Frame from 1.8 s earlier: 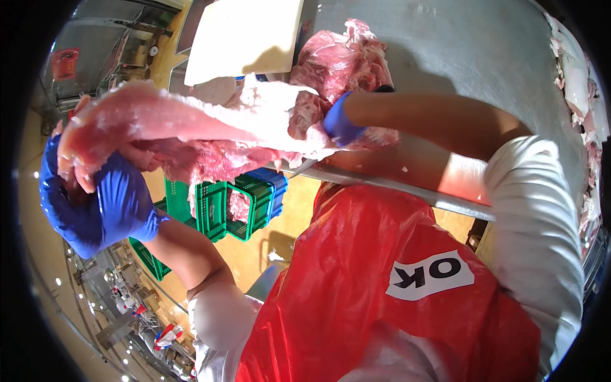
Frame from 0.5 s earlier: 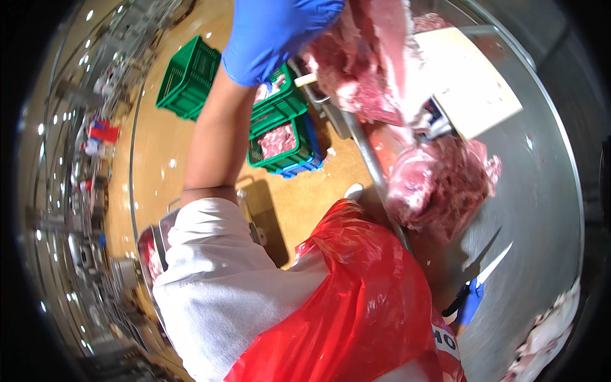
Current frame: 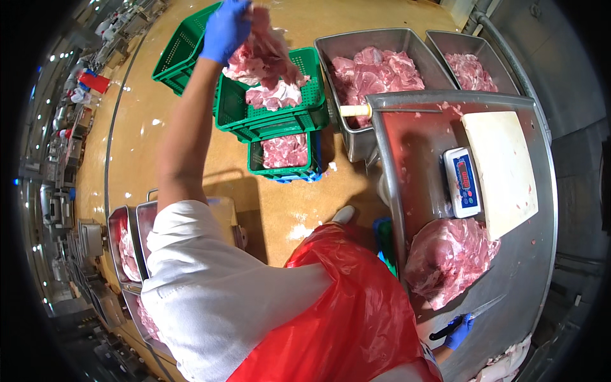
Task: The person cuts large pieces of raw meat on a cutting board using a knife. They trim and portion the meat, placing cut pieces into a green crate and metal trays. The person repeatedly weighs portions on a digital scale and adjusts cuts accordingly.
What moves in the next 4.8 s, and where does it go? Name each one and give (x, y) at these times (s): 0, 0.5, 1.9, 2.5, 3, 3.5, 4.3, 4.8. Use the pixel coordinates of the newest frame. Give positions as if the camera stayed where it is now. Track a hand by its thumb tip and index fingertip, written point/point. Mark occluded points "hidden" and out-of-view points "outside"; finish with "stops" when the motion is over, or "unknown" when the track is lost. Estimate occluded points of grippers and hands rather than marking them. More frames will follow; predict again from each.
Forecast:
black-handled butcher knife: (472, 314) (440, 339) (473, 315) (424, 363) (450, 341) (447, 315) (478, 300) (468, 317)
large irregular piece of raw meat: (451, 258) (454, 264) (491, 293) (499, 291) (468, 270) (430, 266) (432, 290) (436, 291)
left hand: (251, 19)/(256, 6) (418, 267)/(436, 251) (488, 282)/(506, 274) (480, 306)/(496, 301) (485, 256)/(495, 243) (469, 246)/(469, 247) (475, 282)/(480, 276) (478, 287)/(483, 280)
right hand: (468, 314)/(464, 316) (446, 336)/(440, 339) (465, 315)/(462, 313) (420, 359)/(417, 357) (441, 341)/(437, 339) (437, 316)/(436, 312) (475, 300)/(471, 303) (469, 307)/(465, 313)

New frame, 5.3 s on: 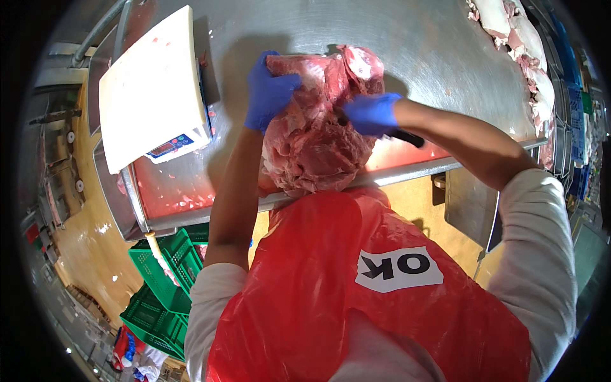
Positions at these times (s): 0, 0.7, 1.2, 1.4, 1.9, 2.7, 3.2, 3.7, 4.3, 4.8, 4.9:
black-handled butcher knife: (393, 133) (330, 110) (380, 105) (378, 111) (360, 96) (393, 131) (317, 91) (332, 122) (341, 97) (358, 85) (361, 98)
large irregular piece of raw meat: (320, 124) (298, 120) (316, 124) (315, 123) (325, 96) (313, 70) (302, 59) (301, 47) (295, 37) (298, 49) (302, 61)
left hand: (300, 80)/(289, 65) (268, 98)/(254, 72) (256, 104)/(242, 89) (303, 78)/(284, 59) (354, 113)/(349, 102) (314, 117)/(318, 109) (305, 107)/(306, 93) (287, 79)/(289, 72) (291, 59)/(283, 51) (306, 86)/(302, 62) (298, 91)/(294, 69)
right hand: (364, 124)/(365, 130) (343, 113)/(338, 111) (403, 116)/(402, 113) (401, 116)/(396, 112) (379, 105)/(381, 102) (403, 144)/(401, 137) (313, 105)/(322, 96) (337, 141)/(341, 135) (333, 102)/(337, 101) (357, 93)/(355, 95) (361, 109)/(358, 110)

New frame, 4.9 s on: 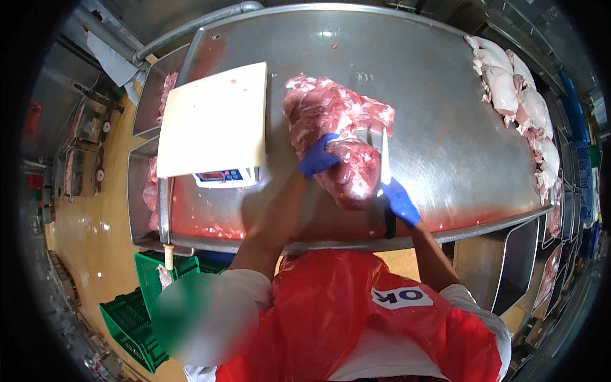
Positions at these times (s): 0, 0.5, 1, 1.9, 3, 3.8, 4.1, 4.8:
black-handled butcher knife: (386, 172) (369, 176) (375, 187) (330, 207) (342, 173) (345, 191) (328, 187) (214, 151)
large irregular piece of raw meat: (340, 134) (340, 155) (346, 173) (342, 183) (320, 188) stops
rounded portion of raw meat: hidden hidden hidden hidden (205, 115) (201, 117) (219, 114) (201, 125)
left hand: (335, 159)/(335, 140) (318, 180)/(318, 173) (321, 202)/(309, 184) (314, 230)/(311, 210) (166, 115)/(166, 95) (172, 104)/(178, 94) (186, 104)/(191, 100) (183, 162)/(171, 144)
right hand: (385, 181)/(382, 182) (371, 189)/(368, 182) (387, 196)/(388, 196) (357, 221)/(350, 219) (342, 183)/(341, 191) (340, 201)/(339, 210) (323, 198)/(324, 201) (220, 172)/(223, 167)

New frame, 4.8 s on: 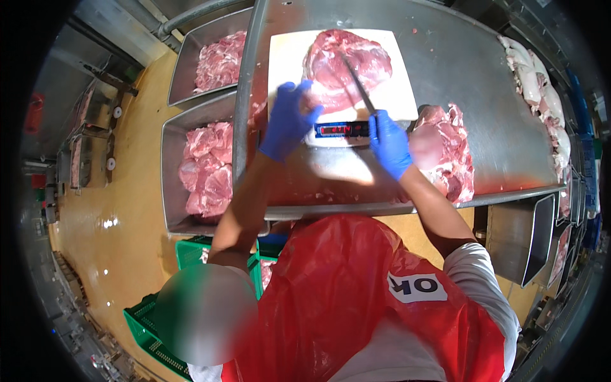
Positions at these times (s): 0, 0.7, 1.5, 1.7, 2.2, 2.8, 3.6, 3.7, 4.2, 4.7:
black-handled butcher knife: (366, 99) (382, 137) (364, 132) (313, 92) (402, 152) (429, 139) (416, 130) (419, 116) (396, 79) (428, 36)
small fatty slice of meat: hidden hidden (308, 103) (302, 105) (246, 139) (298, 181) (195, 53) (189, 55) hidden hidden
left hand: (316, 108)/(307, 83) (295, 104)/(290, 95) (306, 114)/(299, 114) (310, 122)/(303, 121) (229, 140)/(235, 114) (293, 184)/(299, 169) (199, 71)/(196, 61) (220, 52)/(221, 47) (333, 49)/(334, 37) (289, 95)/(279, 81)
right hand: (371, 121)/(375, 116) (402, 163)/(404, 155) (389, 161)/(390, 149) (329, 110)/(336, 107) (414, 179)/(415, 169) (423, 159)/(425, 162) (412, 149)/(412, 152) (413, 133)/(412, 139) (387, 86)/(381, 84) (416, 46)/(414, 55)

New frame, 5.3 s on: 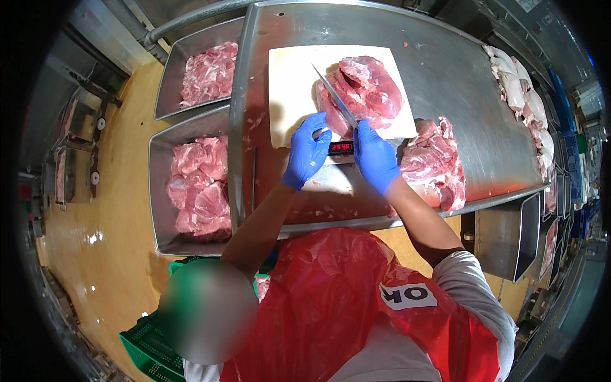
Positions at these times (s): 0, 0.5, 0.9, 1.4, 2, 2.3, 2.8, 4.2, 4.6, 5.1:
black-handled butcher knife: (345, 111) (385, 102) (362, 139) (359, 145) (368, 168) (386, 140) (341, 98) (380, 159) (327, 92) (374, 140)
left hand: (326, 131)/(324, 114) (351, 119)/(358, 105) (341, 119)/(344, 106) (340, 117)/(340, 107) (330, 116)/(332, 108) (345, 120)/(345, 101) (329, 118)/(330, 109) (318, 100)/(307, 91) (319, 106)/(311, 110) (321, 108)/(314, 107)
right hand: (360, 138)/(364, 133) (378, 121)/(381, 126) (363, 158)/(368, 156) (359, 157)/(366, 156) (379, 186)/(385, 183) (386, 163)/(393, 162) (341, 122)/(348, 117) (387, 185)/(394, 176) (330, 116)/(335, 114) (379, 170)/(383, 164)

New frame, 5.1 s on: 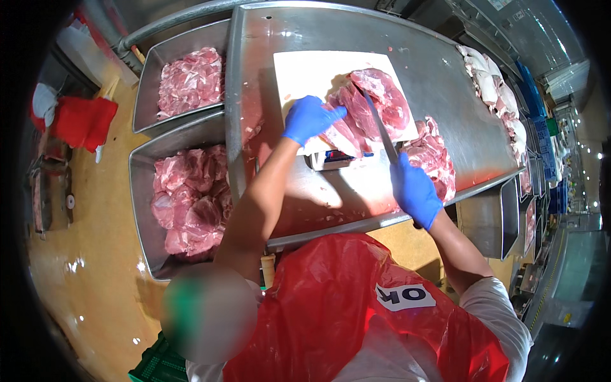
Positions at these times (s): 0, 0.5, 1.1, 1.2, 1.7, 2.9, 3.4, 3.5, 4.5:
black-handled butcher knife: (388, 145) (350, 117) (351, 122) (361, 137) (376, 126) (405, 104) (350, 105) (343, 99) (394, 157)
rounded portion of raw meat: (372, 105) (372, 102) (374, 103) (374, 103) (374, 102) (372, 93) stops
thick lean slice of meat: (342, 136) (340, 136) (332, 126) (335, 127) (283, 135) hidden hidden hidden hidden
left hand: (332, 115)/(323, 114) (341, 124)/(327, 126) (321, 116)/(310, 116) (324, 113)/(314, 111) (266, 128)/(270, 113) (359, 83)/(351, 62) (336, 115)/(334, 107) (334, 115)/(333, 108) (325, 114)/(321, 103)
right hand: (394, 173)/(397, 167) (364, 147)/(367, 138) (356, 145)/(357, 137) (371, 162)/(372, 153) (378, 151)/(382, 151) (400, 113)/(393, 115) (364, 132)/(365, 125) (359, 127)/(360, 121) (412, 177)/(411, 167)

